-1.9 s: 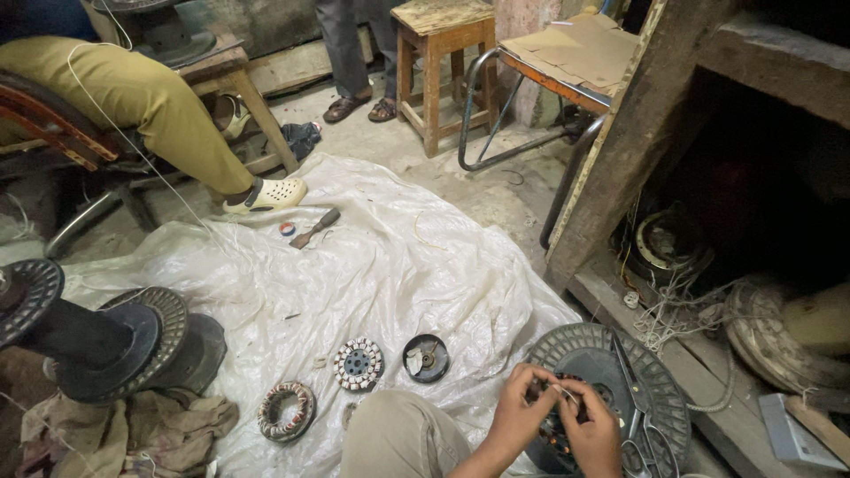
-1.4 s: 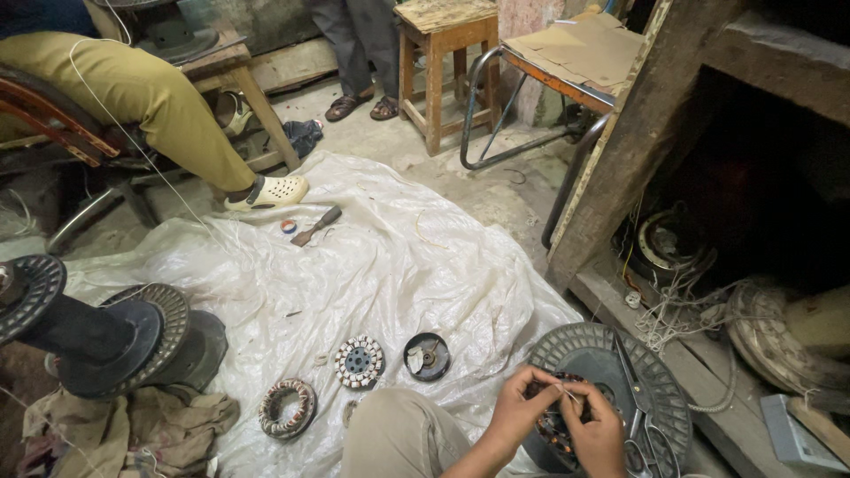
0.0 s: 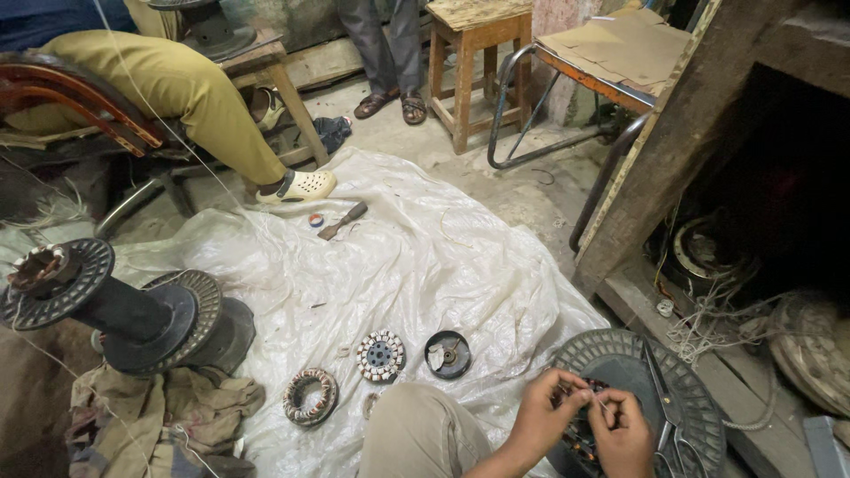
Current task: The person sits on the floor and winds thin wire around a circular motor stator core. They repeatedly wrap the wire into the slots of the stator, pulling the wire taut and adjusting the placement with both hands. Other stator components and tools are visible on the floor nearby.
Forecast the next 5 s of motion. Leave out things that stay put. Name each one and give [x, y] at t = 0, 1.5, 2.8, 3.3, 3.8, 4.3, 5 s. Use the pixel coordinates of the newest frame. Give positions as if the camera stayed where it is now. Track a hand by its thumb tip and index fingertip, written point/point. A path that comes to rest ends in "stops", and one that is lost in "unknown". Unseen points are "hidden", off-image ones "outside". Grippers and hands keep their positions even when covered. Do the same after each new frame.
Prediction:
left hand: [585, 396]/[582, 390] [584, 397]/[579, 395] [586, 401]/[583, 396] [568, 380]/[563, 384] [556, 371]/[546, 381] [591, 403]/[566, 415] [572, 379]/[566, 400]

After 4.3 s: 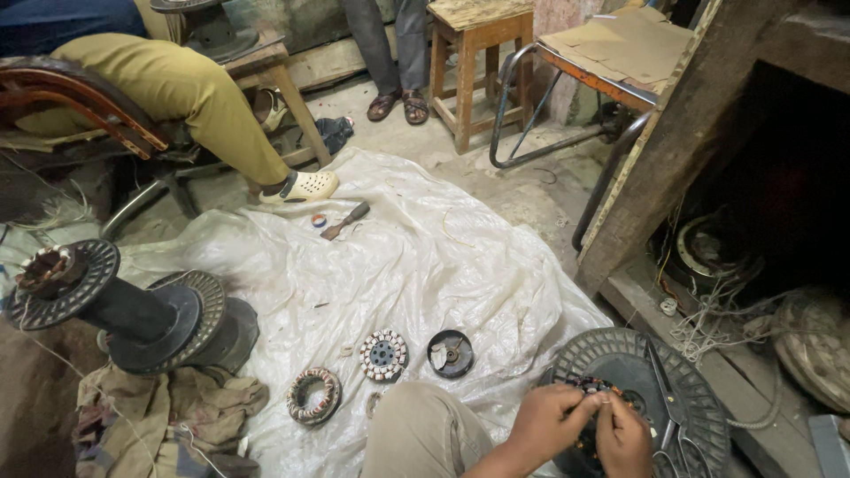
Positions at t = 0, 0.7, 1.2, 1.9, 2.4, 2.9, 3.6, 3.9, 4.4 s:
length of white binding string: [599, 394] [597, 393] [595, 394] [596, 396] [584, 396] [579, 393] stops
left hand: [598, 402]/[572, 415] [578, 378]/[573, 399] [580, 383]/[577, 403] [587, 390]/[575, 410] [579, 379]/[557, 402] [570, 375]/[549, 402] stops
right hand: [604, 401]/[598, 392] [605, 397]/[602, 409] [604, 394]/[599, 395] [598, 398]/[594, 397] [586, 398]/[593, 405] [581, 401]/[590, 411] [582, 402]/[587, 399] [582, 399]/[606, 421] [578, 400]/[607, 424]

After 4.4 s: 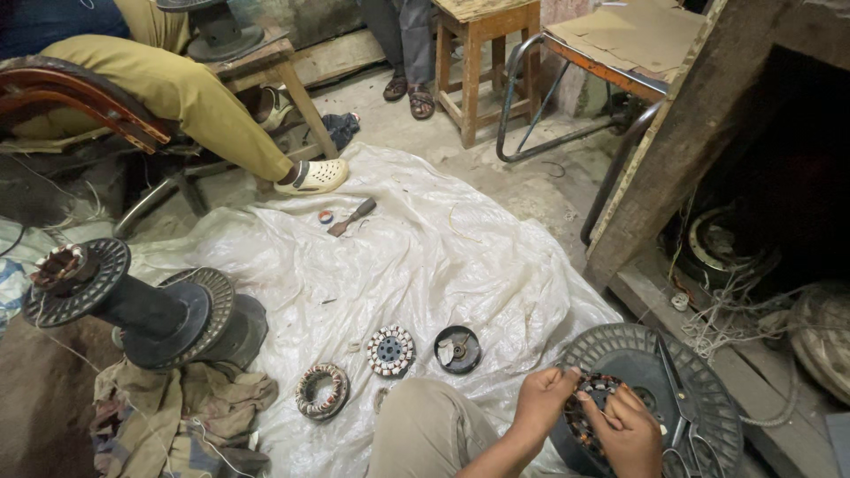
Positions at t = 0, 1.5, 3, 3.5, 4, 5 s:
length of white binding string: [580, 386] [583, 388] [602, 400] [598, 396] [593, 393] [591, 375]
left hand: [576, 372]/[555, 399] [575, 369]/[555, 396] [608, 413]/[589, 394] [601, 403]/[582, 394] [597, 394]/[573, 394] [568, 372]/[551, 376]
right hand: [585, 398]/[614, 421] [584, 399]/[616, 423] [599, 405]/[601, 399] [598, 399]/[601, 391] [589, 402]/[607, 411] [624, 389]/[621, 392]

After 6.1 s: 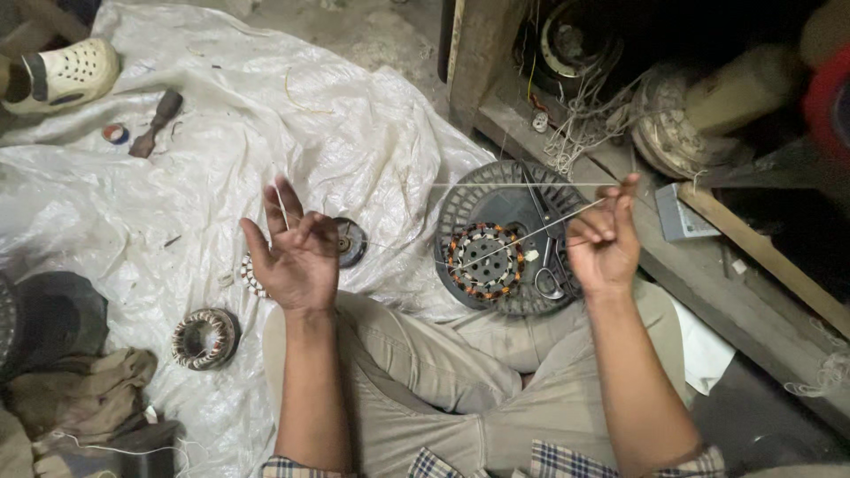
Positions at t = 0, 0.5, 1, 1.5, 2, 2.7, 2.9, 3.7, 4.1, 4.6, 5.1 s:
length of white binding string: [545, 226] [545, 200] [391, 263] [438, 261] [435, 267] [437, 274] [440, 272] [459, 245] stops
left hand: [239, 222]/[271, 191] [210, 230]/[222, 213] [319, 245]/[307, 254] [438, 267]/[432, 249] [430, 267]/[428, 262] [376, 254]/[357, 250] [432, 264]/[424, 227] [461, 272]/[450, 256] [464, 267]/[454, 251] [448, 237]/[449, 241] [439, 234]/[446, 231]
right hand: [628, 203]/[636, 183] [651, 198]/[661, 199] [485, 255]/[485, 245] [461, 272]/[458, 255] [464, 275]/[463, 259] [464, 268]/[465, 257] [464, 267]/[461, 254] [473, 247]/[470, 237] [470, 250]/[468, 238] [465, 264]/[463, 250] [461, 269]/[465, 259]

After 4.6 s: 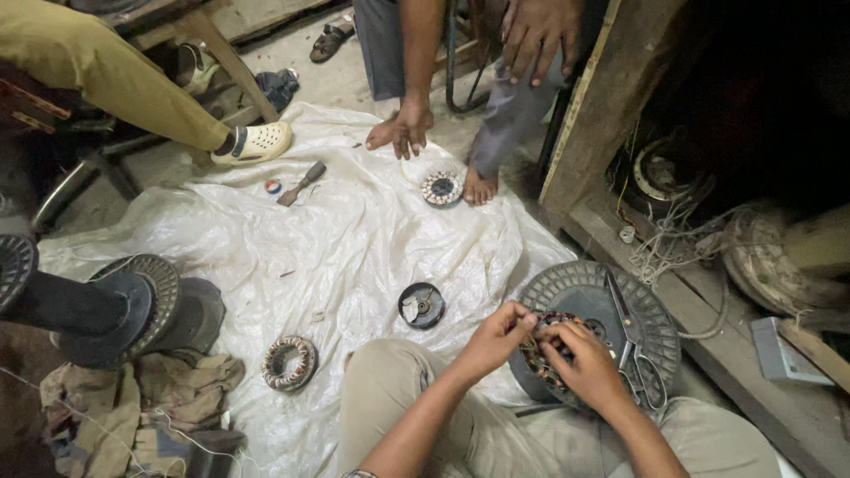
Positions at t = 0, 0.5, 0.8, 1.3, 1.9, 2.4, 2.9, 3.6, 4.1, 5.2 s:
length of white binding string: [537, 329] [540, 327] [543, 328] [577, 298] [609, 305] [509, 349] [521, 349] [545, 334] stops
left hand: [533, 319]/[532, 324] [527, 313]/[534, 313] [507, 299]/[520, 299] [421, 265]/[439, 264] [312, 267]/[318, 256] [253, 295]/[235, 292] [471, 331]/[469, 316] [542, 352]/[540, 345] [531, 340]/[535, 336] [537, 329]/[534, 327]
right hand: [546, 349]/[545, 335] [541, 353]/[547, 344] [550, 349]/[558, 356] [692, 330]/[666, 342] [795, 327]/[779, 323] [552, 355]/[553, 345] [551, 353]/[546, 333] [554, 339]/[553, 329] [560, 332]/[560, 324] [554, 337]/[552, 327]

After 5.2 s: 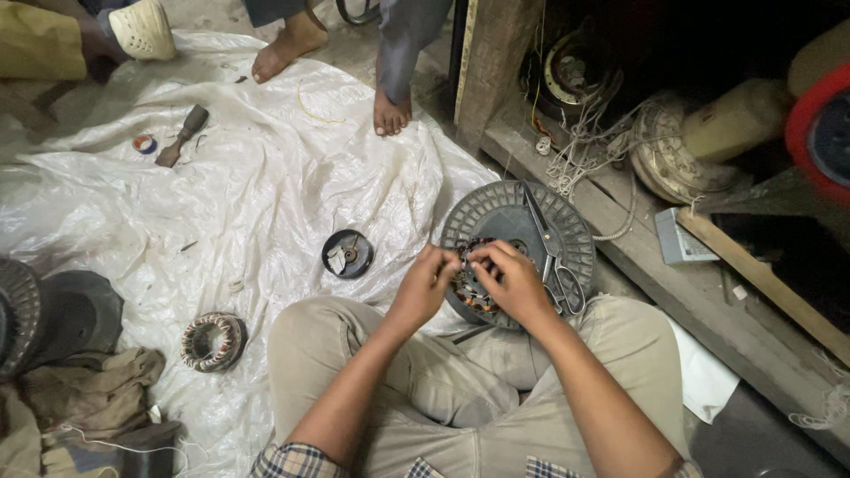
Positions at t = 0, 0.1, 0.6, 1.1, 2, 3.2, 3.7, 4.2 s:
length of white binding string: [462, 263] [459, 262] [463, 273] [450, 272] [481, 232] [439, 280] [445, 281] [459, 265]
left hand: [457, 263]/[453, 261] [451, 256]/[447, 254] [461, 283]/[456, 274] [432, 242]/[437, 275] [215, 232]/[249, 232] [425, 279]/[425, 264] [436, 253]/[432, 255] [466, 279]/[461, 273]
right hand: [475, 268]/[472, 258] [469, 277]/[469, 264] [467, 275]/[471, 270] [464, 291]/[469, 280] [524, 235]/[509, 251] [461, 278]/[456, 255] [481, 261]/[475, 244] [477, 262]/[473, 249]

